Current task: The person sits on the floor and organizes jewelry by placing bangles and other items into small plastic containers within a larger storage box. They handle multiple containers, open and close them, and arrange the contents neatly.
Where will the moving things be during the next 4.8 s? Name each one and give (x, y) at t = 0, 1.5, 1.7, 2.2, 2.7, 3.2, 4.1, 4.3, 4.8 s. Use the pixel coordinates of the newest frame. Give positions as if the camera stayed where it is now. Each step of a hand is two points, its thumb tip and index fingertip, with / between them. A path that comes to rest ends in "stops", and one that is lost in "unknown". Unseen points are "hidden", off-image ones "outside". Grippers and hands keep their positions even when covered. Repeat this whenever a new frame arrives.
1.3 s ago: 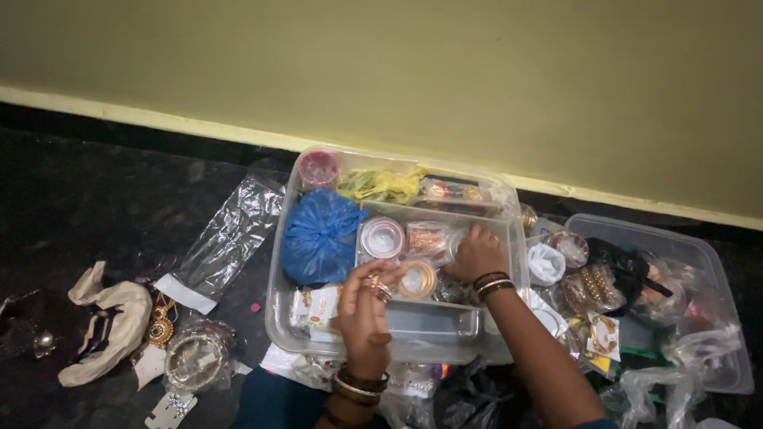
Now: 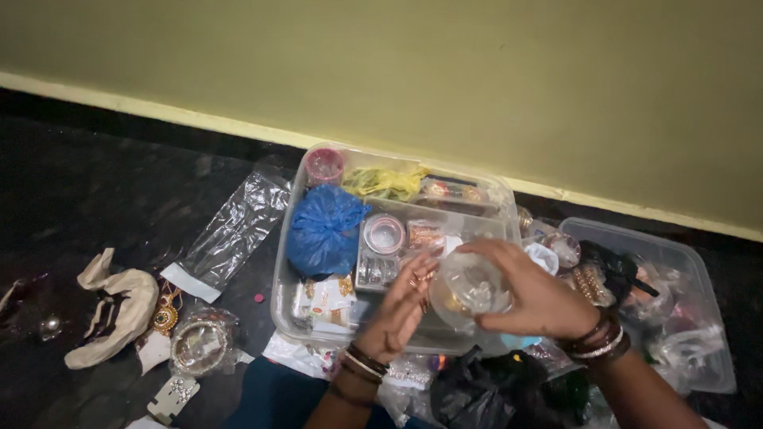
clear round plastic container: (467, 292) (417, 295) (412, 297) (414, 282) (423, 283) (425, 297) (447, 309) (447, 313) (445, 307)
clear round plastic lid: (475, 286) (417, 281) (412, 282) (407, 271) (419, 270) (414, 243) stops
left hand: (422, 282)/(431, 253) (386, 319)/(430, 273) (395, 328)/(425, 274) (379, 295)/(412, 261) (373, 287)/(425, 256) (372, 283)/(443, 273) (397, 285)/(453, 284) (399, 287)/(450, 284) (394, 281)/(454, 278)
right hand: (477, 322)/(463, 244) (442, 325)/(442, 269) (449, 308)/(452, 259) (496, 307)/(447, 270) (482, 307)/(473, 285) (503, 234)/(491, 187) (451, 356)/(441, 297) (448, 357)/(440, 289) (464, 339)/(450, 279)

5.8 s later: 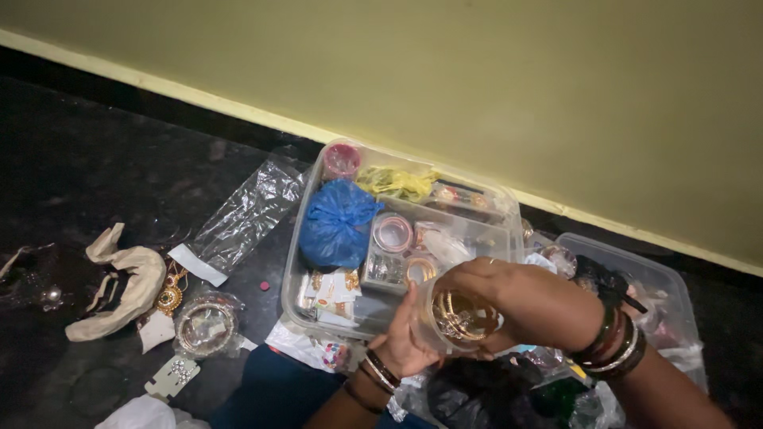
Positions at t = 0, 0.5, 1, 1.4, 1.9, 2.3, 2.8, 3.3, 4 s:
clear round plastic container: (458, 315) (451, 311) (450, 308) (445, 306) stops
set of thin gold bangles: (465, 313) (457, 310) (453, 304) (446, 302) (448, 298) (447, 299) (448, 297) (447, 303) (446, 306)
left hand: (408, 279)/(468, 284) (409, 278)/(461, 281) (408, 276)/(462, 279) (407, 277)/(462, 280) (406, 277)/(462, 280) (408, 279)/(461, 279) (410, 281)/(457, 281) (413, 285)/(453, 279) (398, 281)/(446, 273)
right hand: (477, 352)/(436, 289) (471, 348)/(433, 286) (469, 347)/(427, 271) (468, 344)/(434, 271) (479, 293)/(465, 263) (481, 296)/(468, 250) (475, 293)/(470, 258) (456, 299)/(454, 258) (456, 294)/(453, 274)

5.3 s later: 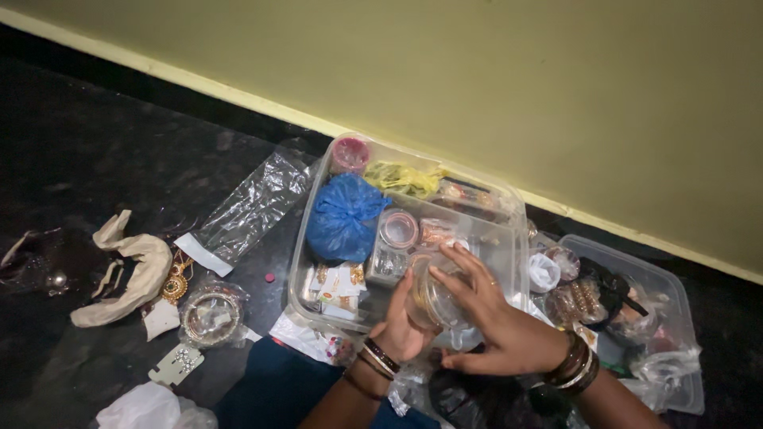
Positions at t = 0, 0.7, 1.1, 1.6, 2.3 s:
clear round plastic container: (436, 296) (430, 293) (451, 293) (494, 242) (474, 248)
clear round plastic lid: (446, 292) (438, 290) (470, 291) (503, 241) hidden
left hand: (406, 270)/(450, 269) (405, 267)/(450, 267) (411, 266)/(452, 267) (368, 257)/(380, 245) (371, 258)/(385, 252)
right hand: (444, 361)/(432, 266) (431, 333)/(427, 267) (466, 336)/(453, 257) (495, 273)/(500, 215) (463, 258)/(460, 232)

